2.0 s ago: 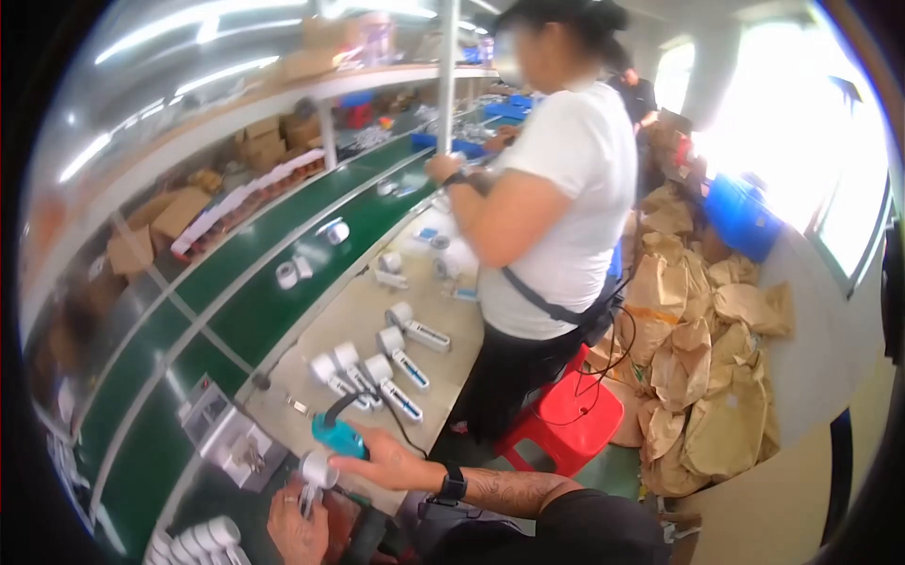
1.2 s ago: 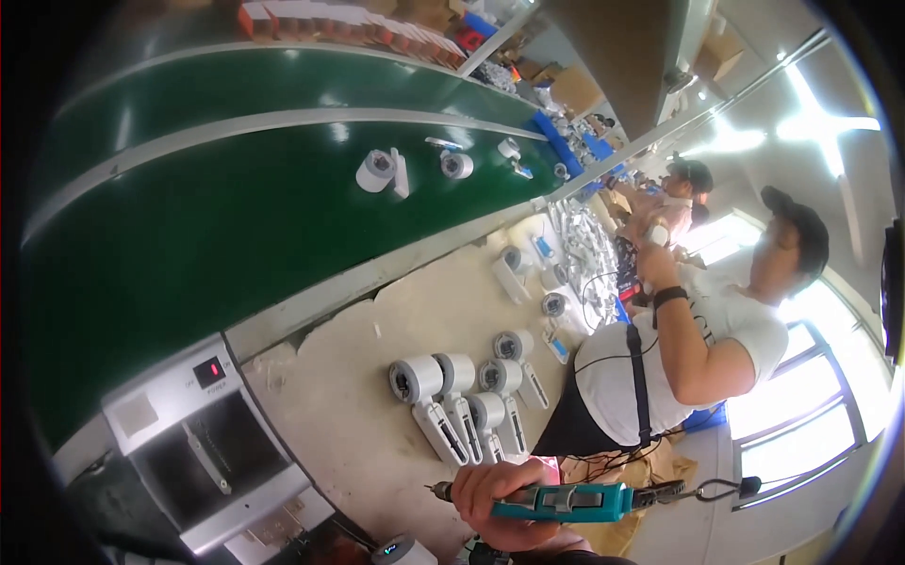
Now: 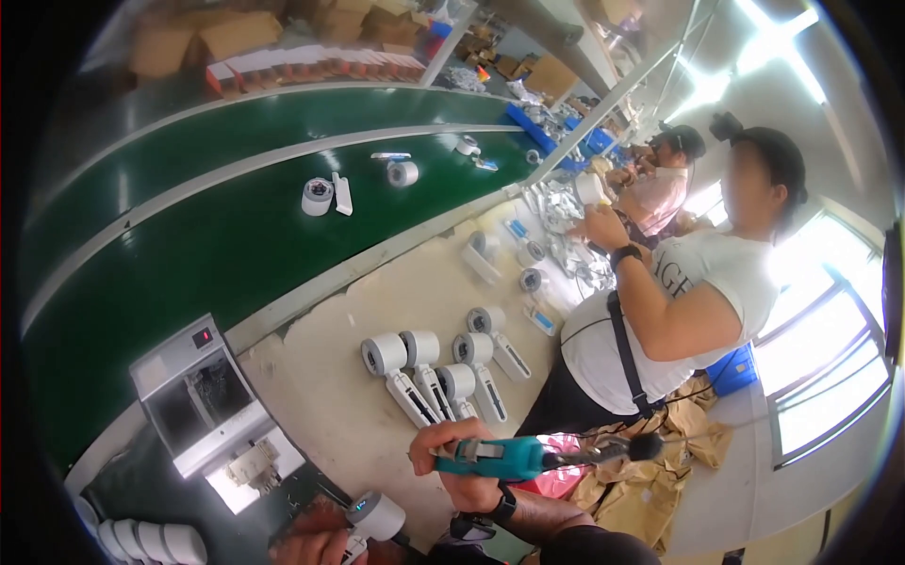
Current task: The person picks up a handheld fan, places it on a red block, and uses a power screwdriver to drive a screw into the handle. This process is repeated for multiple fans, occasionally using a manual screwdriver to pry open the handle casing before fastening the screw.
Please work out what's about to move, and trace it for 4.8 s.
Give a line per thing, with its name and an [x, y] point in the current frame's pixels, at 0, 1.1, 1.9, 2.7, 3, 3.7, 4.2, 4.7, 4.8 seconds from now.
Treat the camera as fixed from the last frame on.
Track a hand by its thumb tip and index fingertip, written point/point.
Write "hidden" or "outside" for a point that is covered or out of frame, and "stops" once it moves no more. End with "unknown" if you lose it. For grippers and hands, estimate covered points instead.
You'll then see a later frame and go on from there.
teal power screwdriver: [488, 458] [266, 447] [388, 489] [310, 442] [281, 446] [419, 507] [406, 498] [517, 500] [508, 487]
white handheld fan: [368, 525] [346, 519] [357, 512] [352, 515] [349, 521] [354, 518] [343, 518] outside outside
left hand: [359, 550]/[348, 533] [361, 527]/[339, 502] [364, 526]/[338, 503] [356, 528]/[334, 502] [354, 530]/[337, 503] [357, 528]/[337, 506] [351, 525]/[331, 502] outside outside
right hand: [460, 472]/[434, 441] [236, 474]/[229, 457] [363, 520]/[328, 480] [267, 459]/[254, 445] [253, 471]/[247, 457] [396, 535]/[362, 499] [374, 532]/[357, 508] [555, 484]/[490, 495] [532, 484]/[466, 475]

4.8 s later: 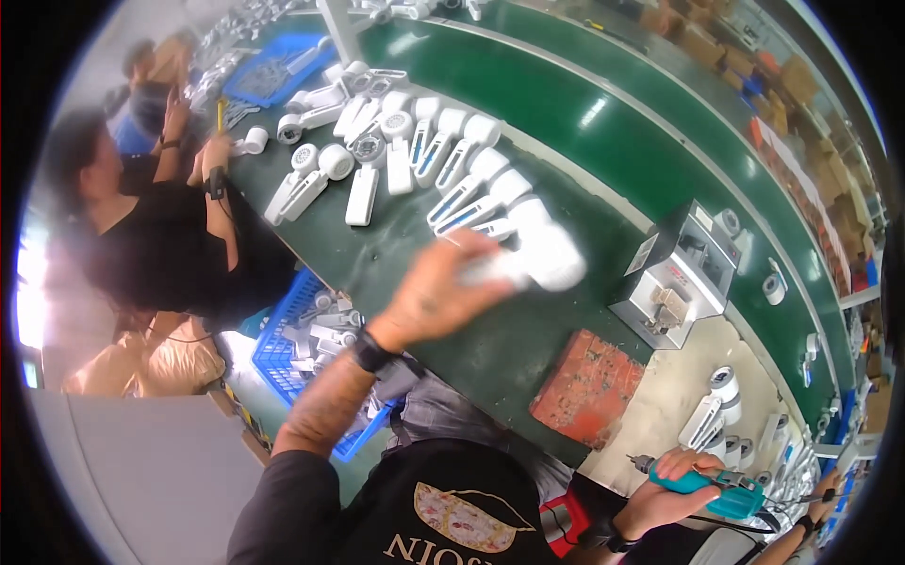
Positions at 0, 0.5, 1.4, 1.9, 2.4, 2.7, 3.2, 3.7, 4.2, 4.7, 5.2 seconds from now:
teal power screwdriver: [704, 487] [683, 485] [674, 522] [700, 502] [758, 338] [738, 311] [732, 382] [721, 375] [747, 312] [737, 396] [714, 409]
white handheld fan: [526, 264] [299, 142] hidden hidden hidden hidden hidden hidden hidden hidden hidden
white handheld fan: [713, 403] [713, 403] [713, 396] [687, 408] [635, 392] [623, 381] [633, 387] [629, 386] [627, 383] [636, 389] [628, 388]
left hand: [507, 288]/[493, 251] [310, 133]/[297, 127] [708, 422]/[700, 393] [671, 411]/[678, 396] [615, 394]/[641, 378] [613, 394]/[641, 373] [617, 393]/[640, 371] [617, 397]/[627, 372] [614, 391]/[638, 371] [622, 386]/[640, 369] [615, 391]/[636, 374]
right hand: [720, 496]/[701, 458] [668, 492]/[661, 454] [653, 528]/[655, 482] [694, 516]/[684, 467] [750, 319]/[727, 301] [719, 292]/[704, 287] [721, 370]/[703, 350] [704, 361]/[687, 356] [733, 292]/[715, 287] [725, 380]/[704, 358] [696, 400]/[682, 383]

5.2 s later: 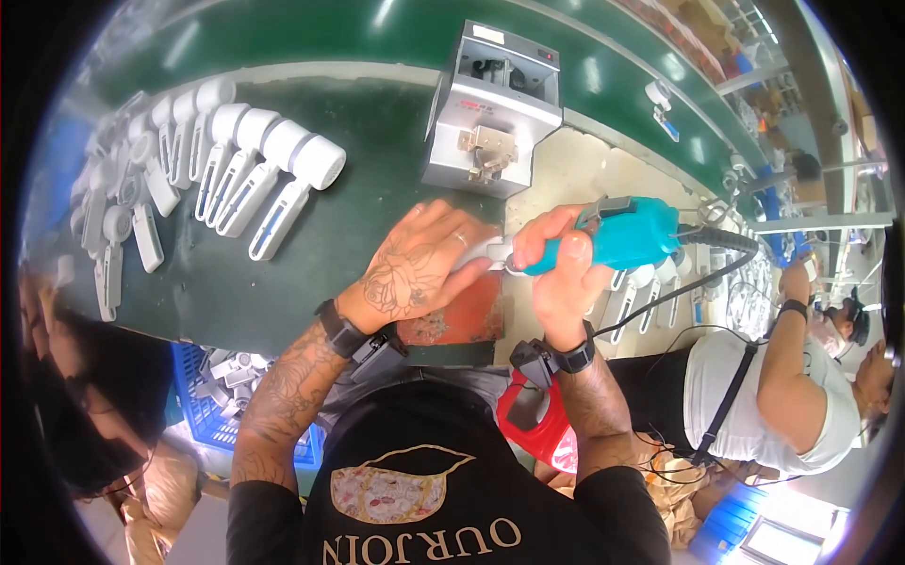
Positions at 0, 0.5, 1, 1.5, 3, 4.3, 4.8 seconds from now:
teal power screwdriver: [605, 237] [610, 236] [652, 318] [641, 343] [581, 104] [593, 195] [584, 114]
white handheld fan: [492, 253] [497, 262] [100, 226] hidden hidden hidden hidden
white handheld fan: [611, 235] [611, 235] [611, 235] hidden [483, 251] [495, 253] [489, 249]
left hand: [478, 264]/[490, 234] [475, 280]/[492, 249] [92, 223]/[94, 211] [91, 184]/[89, 161] [481, 273]/[495, 231] stops
right hand: [572, 237]/[545, 223] [598, 233]/[556, 218] [675, 331]/[630, 296] [616, 334]/[603, 324] [547, 86]/[523, 88] [563, 181]/[539, 186] [551, 92]/[530, 95]

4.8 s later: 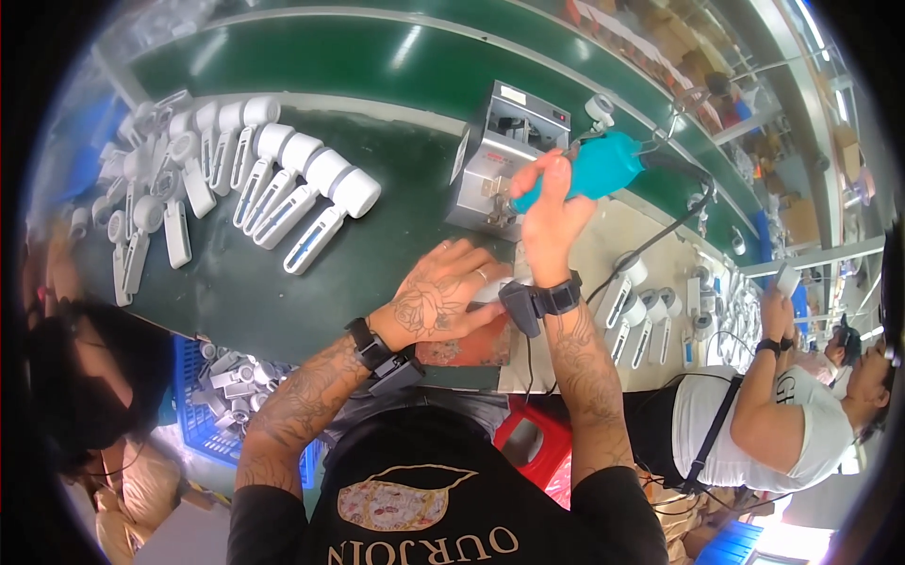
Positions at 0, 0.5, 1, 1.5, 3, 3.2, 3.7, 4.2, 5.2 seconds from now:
teal power screwdriver: [584, 171] [610, 266] [616, 309] [599, 254] [599, 254] [599, 254] [599, 254] [581, 265] [621, 326]
white handheld fan: [493, 290] [512, 289] [517, 290] [396, 238] [389, 256] [389, 254] [384, 260] [407, 265] [515, 306]
thin green-handled manual screwdriver: hidden hidden hidden hidden [436, 341] [437, 339] [521, 356] [501, 349] [501, 349]
left hand: [495, 306]/[506, 272] [491, 294]/[504, 269] [490, 301]/[506, 269] [382, 271]/[378, 242] [381, 289]/[364, 259] [381, 289]/[363, 259] [369, 286]/[367, 256] [397, 297]/[380, 256] [494, 319]/[509, 286]
right hand: [558, 155]/[540, 156] [586, 256]/[557, 243] [595, 306]/[575, 276] [503, 361]/[526, 330] [443, 358]/[449, 335] [445, 357]/[453, 337] [521, 370]/[523, 350] [551, 293]/[571, 253] [613, 333]/[576, 279]

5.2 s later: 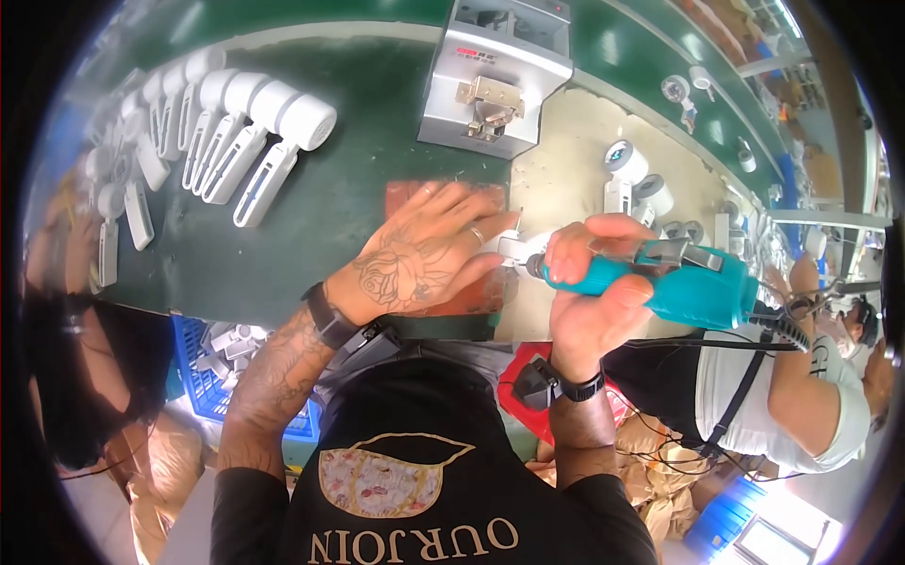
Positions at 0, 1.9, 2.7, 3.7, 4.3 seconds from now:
teal power screwdriver: [653, 280] [652, 367] [652, 330] [639, 136] [620, 182]
white handheld fan: [621, 177] [621, 177] [566, 229] [509, 232] [503, 234]
left hand: [490, 261]/[509, 219] [607, 220]/[586, 195] [547, 228]/[540, 205] [489, 248]/[502, 205] [491, 251]/[506, 201]
right hand: [649, 305]/[597, 215] [648, 402]/[622, 324] [677, 366]/[638, 291] [587, 99]/[552, 101] [587, 171]/[554, 166]

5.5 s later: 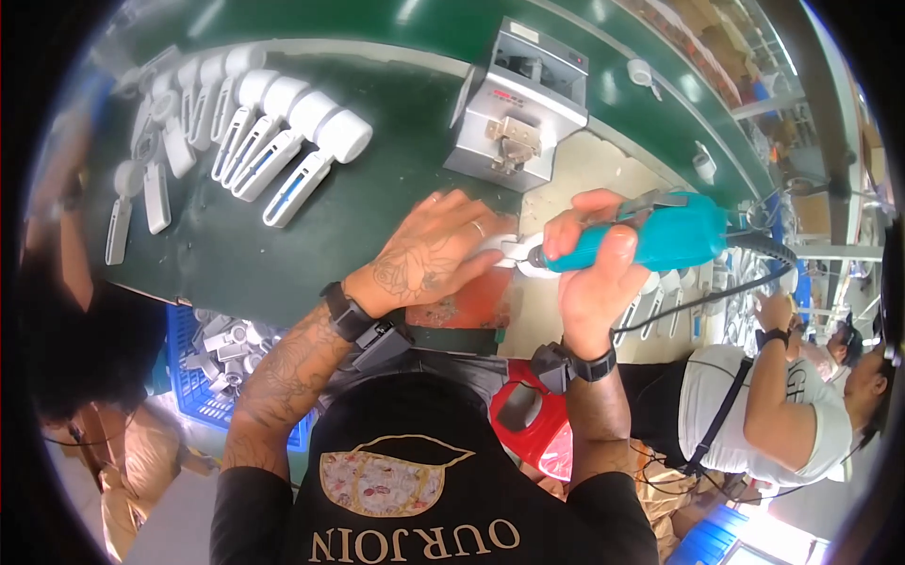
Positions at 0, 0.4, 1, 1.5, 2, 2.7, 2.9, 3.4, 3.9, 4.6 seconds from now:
teal power screwdriver: [639, 236] [615, 247] [645, 279] [639, 340] [616, 332] [644, 384] [651, 389] [642, 362] [651, 279] [640, 263]
white handheld fan: [512, 251] [507, 255] [523, 281] [222, 185] [116, 157] [121, 143] [121, 143] [121, 143] hidden hidden
white handheld fan: [642, 251] [642, 251] [642, 251] [642, 251] [642, 251] [642, 251] [642, 251] [618, 236] [522, 275] [515, 281]
left hand: [492, 258]/[509, 228] [488, 262]/[509, 229] [494, 280]/[512, 251] [238, 216]/[221, 195] [120, 174]/[110, 171] [454, 153]/[459, 119] [617, 266]/[601, 241] [596, 247]/[587, 230] [501, 283]/[513, 251] [492, 289]/[496, 260]
right hand: [627, 232]/[581, 199] [598, 243]/[567, 219] [657, 286]/[606, 249] [652, 358]/[610, 314] [625, 355]/[579, 304] [626, 410]/[596, 350] [637, 416]/[603, 354] [631, 382]/[600, 330] [652, 298]/[595, 238] [630, 273]/[579, 215]

